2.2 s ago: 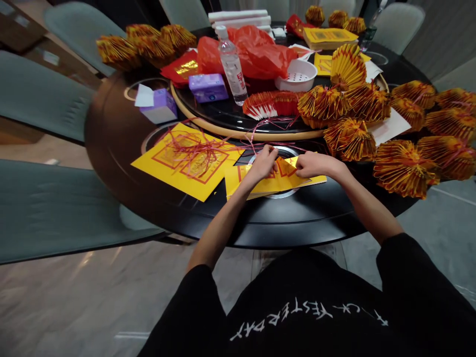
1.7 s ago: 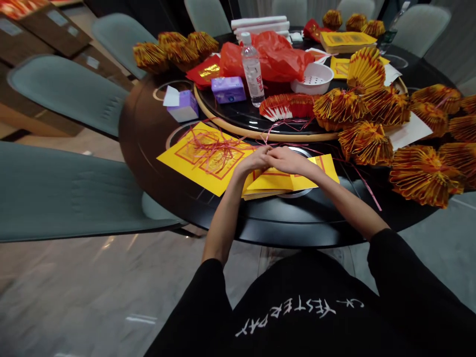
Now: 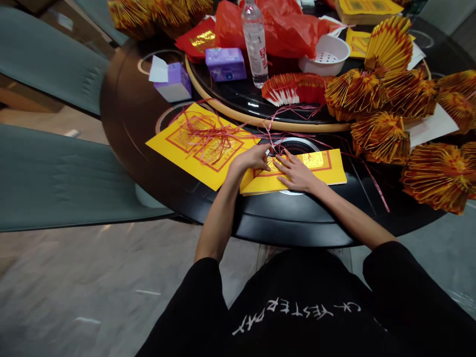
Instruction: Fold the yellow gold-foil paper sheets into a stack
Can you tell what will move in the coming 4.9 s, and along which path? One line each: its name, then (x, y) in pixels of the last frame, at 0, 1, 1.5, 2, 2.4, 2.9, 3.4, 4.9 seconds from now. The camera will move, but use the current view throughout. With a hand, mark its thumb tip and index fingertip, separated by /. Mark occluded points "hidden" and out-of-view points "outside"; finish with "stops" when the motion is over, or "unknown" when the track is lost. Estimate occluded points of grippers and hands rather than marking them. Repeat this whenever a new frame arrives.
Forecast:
folded yellow gold-foil paper sheet: (272, 171) (275, 172) (275, 171) (276, 172) (277, 171) (282, 169) (288, 164) (302, 161)
stack of folded yellow gold-foil papers: (294, 172) (294, 172) (294, 172) (294, 172) (294, 172) (294, 170) (285, 168) (283, 166)
left hand: (268, 169)/(273, 155) (278, 191)/(269, 172) (278, 191)/(270, 170) (274, 185)/(272, 168) (275, 182)/(272, 166) (284, 174)/(278, 158) (281, 167)/(277, 150) (324, 176)/(309, 146)

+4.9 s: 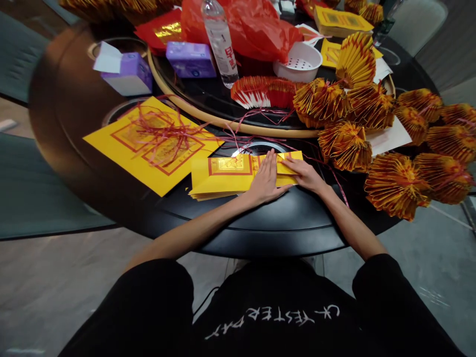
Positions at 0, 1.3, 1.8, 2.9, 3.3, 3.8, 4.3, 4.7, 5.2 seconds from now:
left hand: (291, 184)/(277, 153) (273, 174)/(273, 159) (275, 176)/(274, 159) stops
right hand: (292, 174)/(278, 163) (286, 183)/(271, 179) (291, 183)/(275, 181) (279, 196)/(281, 178) (276, 197)/(288, 178) (275, 198)/(286, 178) (285, 191)/(303, 175) (258, 180)/(273, 163) (285, 193)/(292, 175)

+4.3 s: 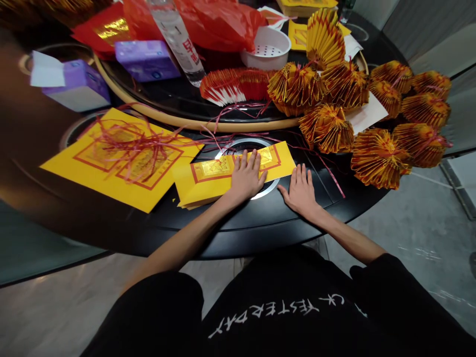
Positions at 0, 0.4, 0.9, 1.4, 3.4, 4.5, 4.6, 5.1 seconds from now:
folded yellow gold-foil paper sheet: (254, 167) (256, 168) (254, 168) (256, 168) (212, 174) (239, 173) (239, 173) (252, 170)
right hand: (276, 185)/(292, 166) (247, 178)/(259, 159) (276, 186)/(280, 168) (255, 179)/(264, 161) (192, 156)/(201, 166) (230, 177)/(220, 161) (237, 170)/(226, 157) (279, 154)/(279, 143)

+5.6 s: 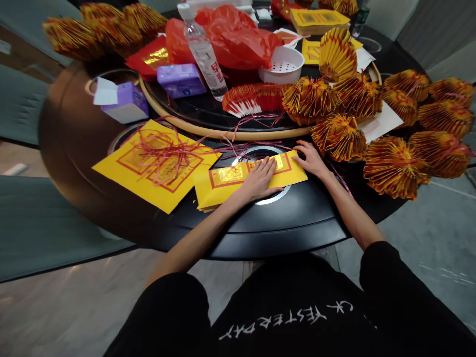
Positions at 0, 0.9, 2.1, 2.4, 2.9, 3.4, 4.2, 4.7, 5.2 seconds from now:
left hand: (285, 189)/(276, 162) (285, 191)/(277, 158) (277, 176)/(276, 161) stops
right hand: (291, 156)/(291, 150) (294, 177)/(276, 171) (291, 180)/(277, 176) (291, 181)/(276, 178) (290, 182)/(277, 180) (291, 182)/(277, 180) (318, 187)/(308, 174) (271, 181)/(271, 168) (314, 189)/(307, 181)

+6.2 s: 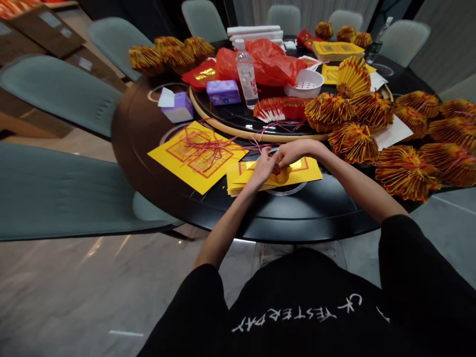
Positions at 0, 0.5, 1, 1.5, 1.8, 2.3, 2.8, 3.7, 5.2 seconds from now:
folded yellow gold-foil paper sheet: (280, 172) (256, 177) (278, 169) (281, 172) (264, 175) (258, 177) (258, 177) (259, 177) (268, 170)
left hand: (277, 155)/(274, 150) (254, 169)/(254, 162) (296, 177)/(292, 163) (283, 156)/(287, 160) (257, 171)/(254, 162) (239, 185)/(237, 185) (238, 188)/(236, 188) (253, 179)/(250, 176) (276, 147)/(279, 145)
right hand: (282, 170)/(284, 172) (246, 180)/(256, 182) (297, 149)/(299, 157) (282, 152)/(273, 155) (256, 161)/(251, 155) (264, 170)/(260, 166) (260, 175)/(255, 169) (264, 170)/(260, 161) unknown

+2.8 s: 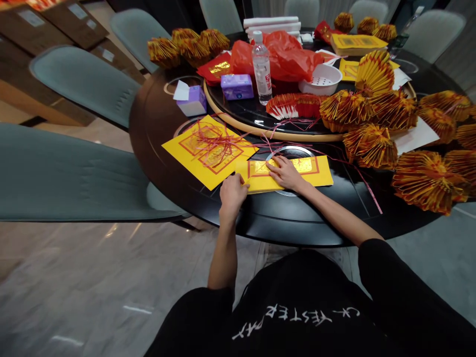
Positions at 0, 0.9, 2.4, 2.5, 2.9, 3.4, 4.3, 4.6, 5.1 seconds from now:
folded yellow gold-foil paper sheet: (268, 175) (269, 174) (278, 168) (277, 168) (278, 167) (287, 169) (292, 164) (294, 163) (298, 165)
stack of folded yellow gold-foil papers: (285, 175) (285, 175) (285, 175) (285, 175) (285, 175) (281, 170) (279, 167) stops
left hand: (247, 185)/(246, 184) (262, 176)/(260, 173) (288, 145)/(291, 142) (283, 144)/(286, 142) (276, 148)/(280, 147) (295, 169)/(295, 155) (292, 164)/(298, 154) (295, 166)/(298, 153) (295, 167)/(300, 157)
right hand: (270, 173)/(265, 166) (274, 167)/(270, 157) unknown

